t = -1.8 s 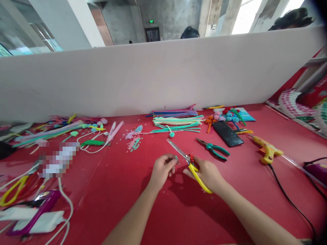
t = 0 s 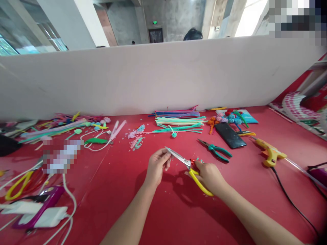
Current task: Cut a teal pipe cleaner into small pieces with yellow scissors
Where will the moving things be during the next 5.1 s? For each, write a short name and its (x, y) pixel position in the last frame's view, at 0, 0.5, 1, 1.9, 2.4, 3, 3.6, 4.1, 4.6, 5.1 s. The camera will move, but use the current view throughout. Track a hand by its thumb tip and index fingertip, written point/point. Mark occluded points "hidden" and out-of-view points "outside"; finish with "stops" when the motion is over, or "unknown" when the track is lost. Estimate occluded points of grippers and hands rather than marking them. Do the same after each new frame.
yellow and red handled scissors: (190, 167) (199, 162) (195, 162) (189, 167) (189, 168) (189, 168) (198, 161) (199, 163) (196, 161) (212, 148)
short teal pipe cleaner piece: (168, 152) (190, 170) (181, 164) (168, 152) (167, 152) (167, 152) (184, 162) (189, 170) (181, 160) (189, 164)
left hand: (170, 154)/(171, 153) (189, 172)/(192, 175) (190, 173)/(190, 174) (169, 154)/(170, 155) (169, 154)/(170, 156) (169, 154)/(170, 154) (183, 163)/(185, 166) (188, 168)/(189, 171) (181, 162)/(181, 164) (189, 167)/(189, 170)
right hand: (189, 171)/(198, 173) (192, 170)/(191, 172) (191, 168)/(192, 172) (189, 172)/(195, 170) (188, 172)/(197, 172) (189, 172)/(197, 173) (192, 165)/(191, 166) (193, 168)/(193, 172) (192, 167)/(195, 169) (211, 152)/(215, 156)

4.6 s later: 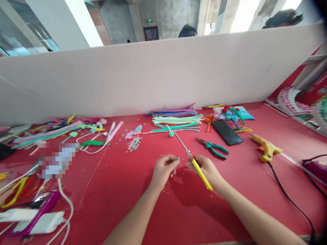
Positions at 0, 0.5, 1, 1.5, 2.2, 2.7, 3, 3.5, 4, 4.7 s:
yellow and red handled scissors: (193, 160) (208, 146) (214, 143) (211, 144) (205, 147) (196, 158) (183, 167) (162, 172) stops
black smartphone: (227, 132) (227, 132) (227, 132) (227, 132) (227, 132) (227, 132) (227, 132) (227, 132) (227, 132) (223, 126)
short teal pipe cleaner piece: (178, 159) (186, 163) hidden hidden hidden hidden hidden hidden hidden hidden
left hand: (178, 162)/(178, 164) (186, 166)/(187, 169) (189, 157)/(190, 158) (168, 148)/(159, 135) (151, 140)/(145, 129) (140, 142)/(136, 132) (137, 138)/(139, 133) (154, 157)/(153, 145) (161, 147)/(168, 136) (164, 152)/(165, 148)
right hand: (189, 166)/(192, 168) (208, 150)/(212, 154) (212, 147)/(217, 152) (210, 148)/(216, 154) (206, 153)/(210, 154) (199, 164)/(203, 161) (193, 175)/(190, 166) (151, 178)/(150, 159) unknown

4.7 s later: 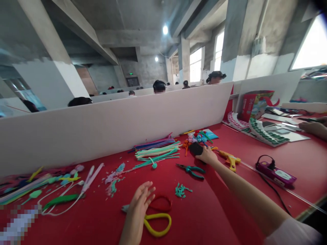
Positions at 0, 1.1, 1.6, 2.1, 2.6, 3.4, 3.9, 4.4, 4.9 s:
black smartphone: (197, 150) (175, 167) (176, 167) (176, 167) (180, 170) (203, 156) (205, 158) stops
left hand: (146, 187)/(148, 183) (160, 157)/(171, 152) (162, 158)/(172, 152) (161, 158)/(172, 153) (165, 159)/(177, 155) (139, 177)/(147, 173) (138, 181)/(141, 177) (141, 183)/(137, 178) (137, 186)/(135, 181)
right hand: (196, 156)/(202, 150) (181, 184)/(185, 158) (181, 183)/(185, 159) (182, 180)/(184, 159) (193, 167)/(187, 160) (207, 151)/(205, 150) (212, 152)/(211, 150) (170, 217)/(166, 213) (152, 220)/(154, 209)

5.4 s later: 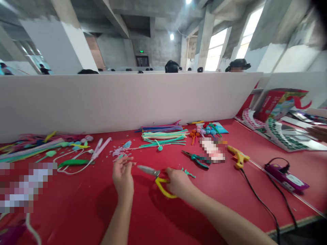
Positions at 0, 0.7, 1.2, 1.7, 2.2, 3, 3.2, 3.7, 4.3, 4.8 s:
yellow and red handled scissors: (159, 176) (186, 155) (186, 154) (187, 152) (189, 149) (189, 149) (189, 148) (190, 147) (190, 149) (193, 151)
teal pipe cleaner lollipop: (159, 147) (159, 147) (160, 148) (156, 138) (168, 138) stops
left hand: (131, 162)/(128, 157) (150, 151)/(152, 152) (161, 151)/(160, 145) (160, 138)/(160, 137) (153, 147)/(154, 148) (154, 144)/(155, 145) (154, 143)/(155, 142) (158, 144)/(159, 144) (154, 133)/(155, 133) (157, 152)/(157, 151)
right hand: (170, 181)/(168, 175) (189, 161)/(190, 159) (189, 162)/(190, 158) (189, 160)/(190, 158) (191, 159)/(192, 156) (191, 158)/(193, 158) (191, 158)/(193, 157) (192, 157)/(194, 156) (192, 157)/(194, 156) (189, 157)/(189, 156)

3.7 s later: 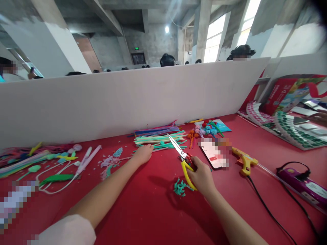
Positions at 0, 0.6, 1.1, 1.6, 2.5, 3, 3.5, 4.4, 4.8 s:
yellow and red handled scissors: (184, 158) (185, 159) (187, 163) (188, 160) (229, 153) (224, 151) (217, 151) (206, 157) (236, 153)
long teal pipe cleaner: hidden hidden (173, 148) (169, 154) (200, 156) (196, 159) (198, 161) (188, 178) (203, 171)
long teal pipe cleaner: hidden hidden (160, 164) (166, 160) (168, 158) (161, 156) stops
long teal pipe cleaner: hidden hidden (156, 158) (164, 159) (164, 158) (155, 157) stops
pink pipe cleaner: (128, 158) (128, 158) (128, 158) (128, 158) (128, 158) (145, 153) (151, 158) (175, 176) (205, 155)
left hand: (150, 152)/(152, 151) (144, 140)/(146, 139) (144, 166)/(146, 164) (158, 172)/(160, 171) (155, 178)/(155, 172) (134, 155)/(136, 155) unknown
right hand: (188, 168)/(190, 166) (188, 169)/(190, 166) (183, 171)/(184, 168) (182, 171)/(185, 166) (208, 153)/(213, 153) (204, 155)/(209, 153) (201, 155)/(205, 154) (190, 164)/(192, 160) (211, 153)/(217, 152)

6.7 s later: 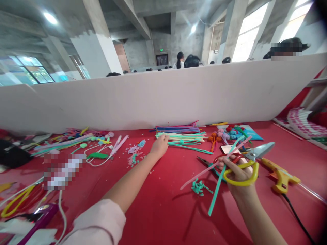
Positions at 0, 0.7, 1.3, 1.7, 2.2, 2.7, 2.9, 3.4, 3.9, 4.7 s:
yellow and red handled scissors: (251, 159) (249, 159) (248, 158) (245, 159) (244, 159) (236, 157) (235, 157) (242, 161) (242, 161) (205, 173)
long teal pipe cleaner: (222, 171) (222, 171) (222, 171) (221, 174) (221, 173) (216, 170) (216, 171) (218, 175) (217, 178) (189, 205)
pink pipe cleaner: (217, 163) (216, 163) (216, 163) (215, 164) (215, 164) (209, 166) (209, 166) (211, 167) (210, 169) (181, 194)
pile of pink and teal scraps: (135, 153) (135, 151) (131, 151) (132, 147) (135, 143) (136, 149) (134, 152) (125, 161) (124, 164) (122, 173)
left hand: (168, 146)/(169, 141) (157, 158)/(158, 147) (188, 172)/(191, 159) (146, 153)/(143, 147) (139, 135)/(140, 135) (144, 139)/(146, 137) (144, 145)/(147, 142) (153, 143)/(151, 138) unknown
right hand: (225, 160)/(230, 158) (225, 159)/(230, 158) (224, 159)/(228, 158) (222, 159)/(227, 158) (221, 160)/(226, 158) (215, 162)/(221, 159) (216, 162)/(221, 159) (219, 162)/(222, 159) (220, 163)/(225, 161) (187, 183)/(192, 178)

